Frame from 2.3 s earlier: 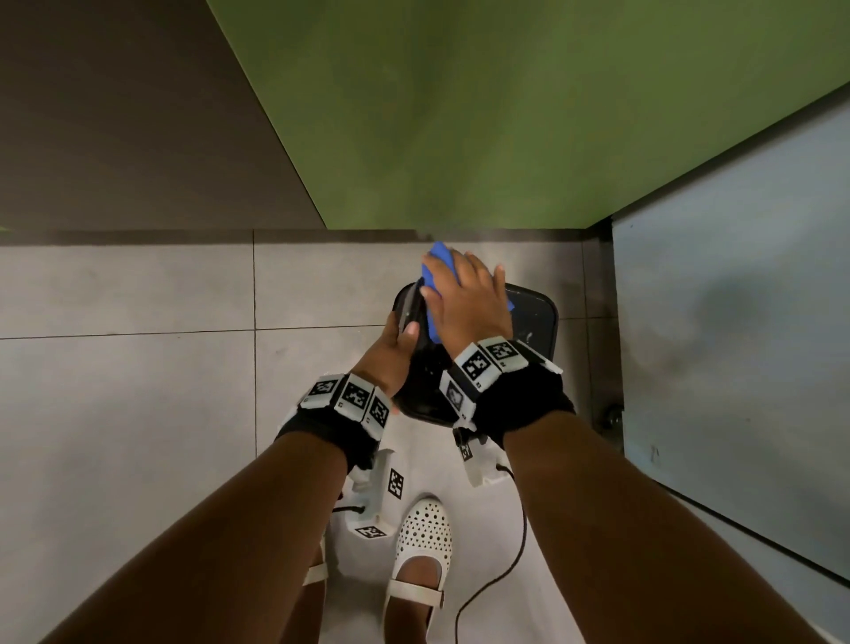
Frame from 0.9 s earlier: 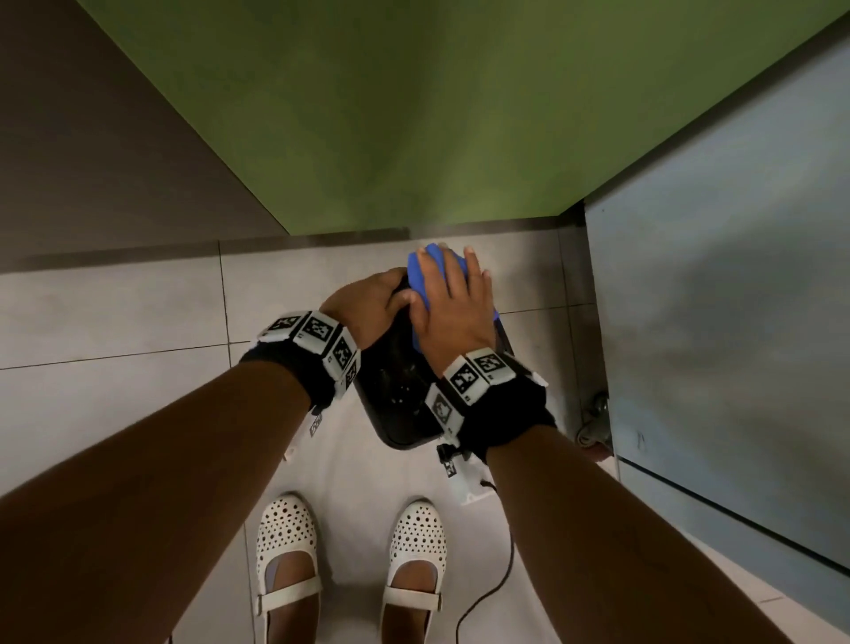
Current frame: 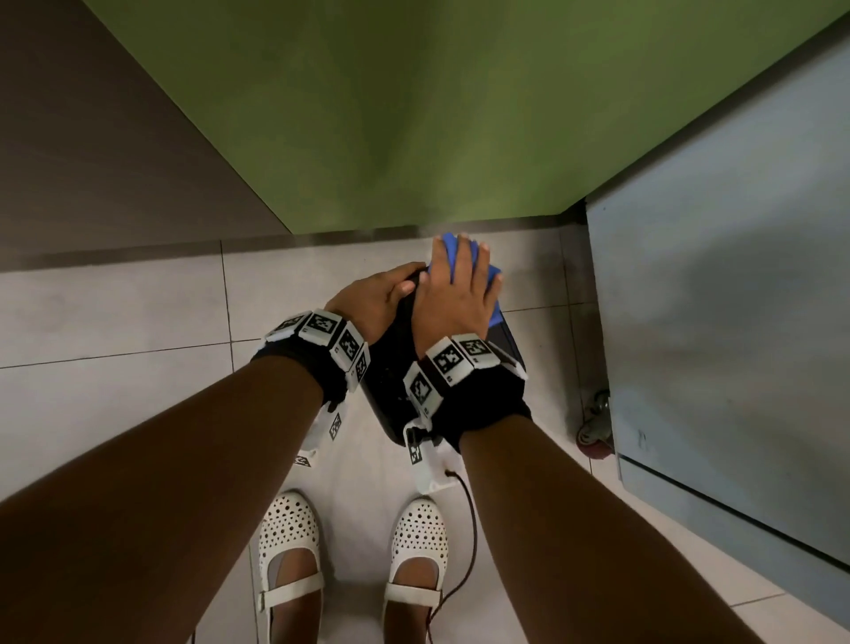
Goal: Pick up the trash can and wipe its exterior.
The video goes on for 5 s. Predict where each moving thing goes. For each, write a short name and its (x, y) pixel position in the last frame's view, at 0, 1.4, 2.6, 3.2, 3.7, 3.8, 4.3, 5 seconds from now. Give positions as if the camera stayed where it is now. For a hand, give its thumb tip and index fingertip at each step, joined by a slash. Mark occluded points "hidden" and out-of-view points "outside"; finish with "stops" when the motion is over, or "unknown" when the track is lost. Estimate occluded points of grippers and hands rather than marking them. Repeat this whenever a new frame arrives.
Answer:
black plastic trash can: (432, 356) (417, 338) (439, 348) (437, 351) (431, 355) (430, 357) (428, 362) (444, 361)
blue cleaning cloth: (465, 275) (477, 290) (515, 353) (424, 291) (398, 308) (416, 312) (480, 337) (471, 311)
left hand: (412, 278)/(430, 262) (360, 313)/(356, 291) (411, 283)/(418, 262) (376, 328)/(355, 306) (368, 358)/(358, 336) (363, 349)/(349, 330) (392, 283)/(397, 276) (387, 293)/(404, 281)
right hand: (425, 273)/(444, 230) (455, 298)/(469, 255) (488, 335)/(527, 316) (382, 301)/(395, 248) (362, 326)/(365, 273) (383, 327)/(392, 274) (441, 337)/(469, 294) (434, 306)/(451, 276)

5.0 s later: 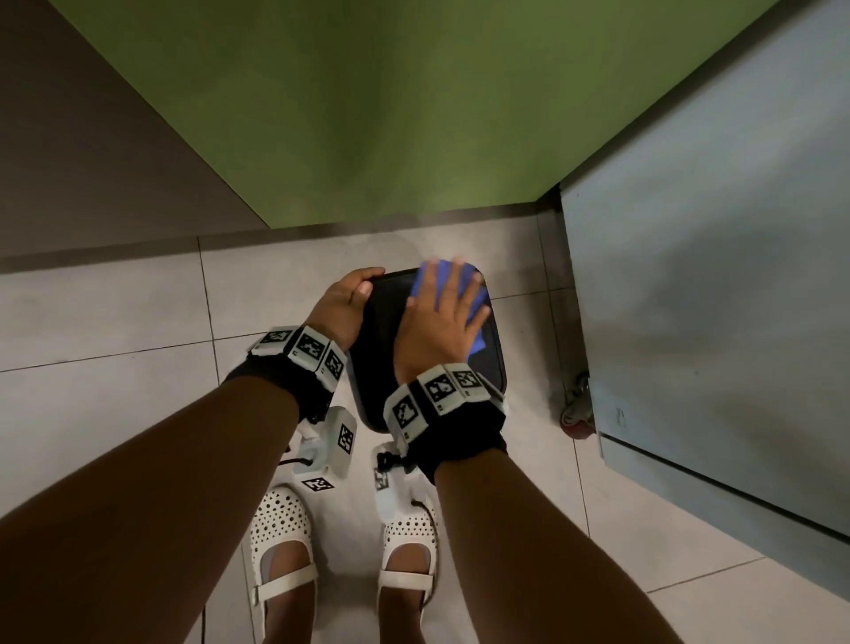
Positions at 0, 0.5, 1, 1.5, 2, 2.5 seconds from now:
black plastic trash can: (425, 348) (431, 337) (404, 345) stops
blue cleaning cloth: (449, 297) (499, 338) (425, 281) (390, 289) (474, 323) (424, 281)
left hand: (365, 283)/(382, 271) (366, 280)/(382, 267) (363, 373)/(326, 355) (331, 277)/(348, 267) stops
right hand: (412, 294)/(429, 264) (467, 316)/(509, 294) (403, 299)/(390, 251) (357, 292)/(356, 249) (444, 320)/(474, 282) (396, 283)/(408, 243)

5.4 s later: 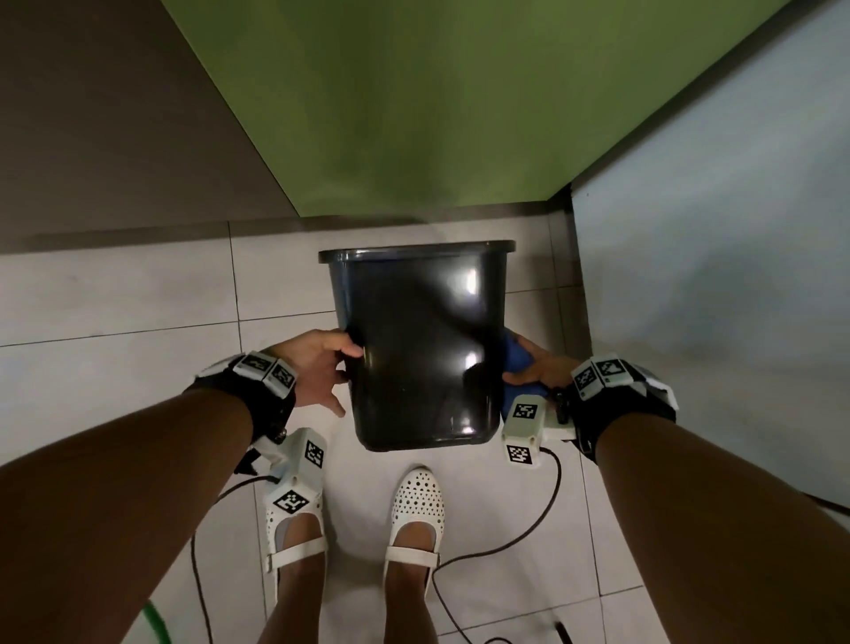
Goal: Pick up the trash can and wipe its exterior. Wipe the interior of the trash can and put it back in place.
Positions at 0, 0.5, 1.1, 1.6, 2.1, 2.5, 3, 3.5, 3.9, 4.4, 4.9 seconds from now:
black plastic trash can: (421, 343) (427, 305) (427, 317) (428, 318) (426, 317) (432, 319) (425, 316) (420, 310) (422, 298) (429, 293) (437, 296)
blue cleaning cloth: (519, 368) (490, 399) (516, 387) (392, 374) (372, 393) (389, 403) (441, 398) (396, 390) (432, 389) (417, 391) (418, 387)
left hand: (364, 358)/(382, 340) (382, 393)/(365, 349) (331, 364)/(332, 345) (352, 297)/(347, 305) (355, 301)/(350, 304) (358, 305)/(352, 301) (373, 334)/(329, 322) (348, 363)/(349, 346) (359, 345)/(357, 333) (371, 314)/(372, 321) (361, 289)/(348, 292)
right hand: (494, 382)/(494, 334) (492, 384)/(488, 364) (517, 344)/(506, 351) (380, 400)/(409, 331) (344, 413)/(377, 352) (361, 448)/(365, 406) (422, 443)/(420, 411) (381, 427)/(379, 377) (407, 404)/(412, 370) (381, 413)/(401, 370) (385, 383)/(395, 370)

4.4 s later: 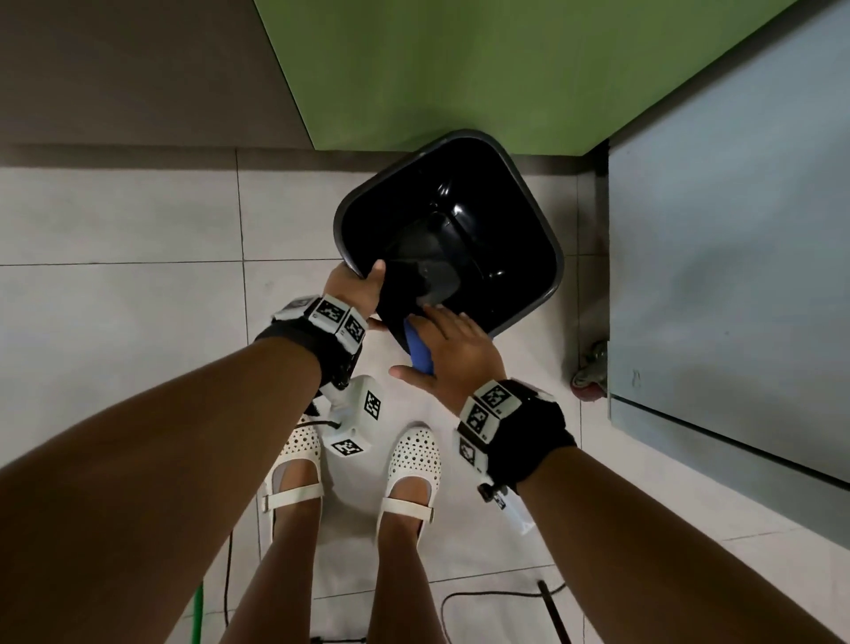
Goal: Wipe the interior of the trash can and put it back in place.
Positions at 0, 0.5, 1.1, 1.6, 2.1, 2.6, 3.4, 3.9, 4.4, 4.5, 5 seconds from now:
black plastic trash can: (448, 243) (456, 248) (465, 256) (457, 241) (455, 244) (457, 239) (447, 227) (440, 225) (446, 232) stops
blue cleaning cloth: (428, 344) (429, 340) (434, 340) (474, 328) (430, 326) (468, 333) (452, 327) (396, 314) (478, 310) (465, 310) (413, 310)
left hand: (385, 259)/(385, 269) (377, 232)/(361, 235) (379, 229)/(370, 216) (382, 266)/(368, 259) (359, 251)/(365, 232) (359, 245)/(362, 227) (361, 231)/(334, 194) (361, 217)/(336, 194) (366, 217)/(347, 184) (374, 230)/(349, 198) (351, 246)/(357, 222)
right hand: (389, 363)/(412, 322) (395, 333)/(406, 322) (400, 338)/(412, 320) (432, 312)/(439, 306) (391, 315)/(401, 303) (414, 317)/(421, 308) (408, 325)/(420, 310) (355, 295)/(375, 283) (442, 314)/(451, 298) (423, 305)/(435, 298) (377, 298)/(393, 285)

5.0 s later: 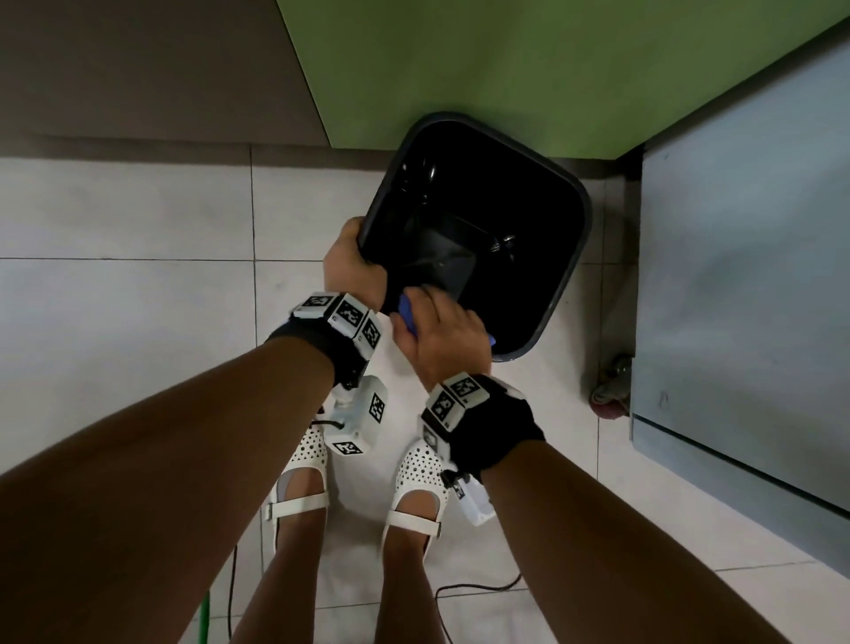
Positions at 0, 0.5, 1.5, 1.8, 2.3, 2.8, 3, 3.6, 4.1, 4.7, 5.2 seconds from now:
black plastic trash can: (473, 236) (473, 234) (442, 232) (449, 231) (449, 240) (448, 247) (449, 245) (452, 248) (455, 246) (435, 247) (466, 261)
blue cleaning cloth: (433, 321) (472, 335) (405, 328) (421, 342) (470, 339) (396, 336) (454, 347) (406, 336) (478, 355) (391, 337) (500, 353)
left hand: (370, 251)/(377, 226) (367, 262)/(382, 225) (360, 246)/(317, 199) (354, 234)/(338, 200) (378, 247)/(342, 204) (353, 257)/(354, 225) (355, 256)/(356, 224) (356, 257)/(357, 216) (362, 254)/(365, 218) (349, 265)/(318, 237) (386, 233)/(370, 200)
right hand: (396, 308)/(412, 294) (426, 324)/(435, 306) (360, 314)/(383, 300) (382, 353)/(396, 313) (432, 352)/(434, 319) (356, 342)/(371, 318) (419, 358)/(431, 332) (345, 346)/(368, 320) (445, 367)/(454, 331) (341, 357)/(375, 311) (473, 380)/(478, 337)

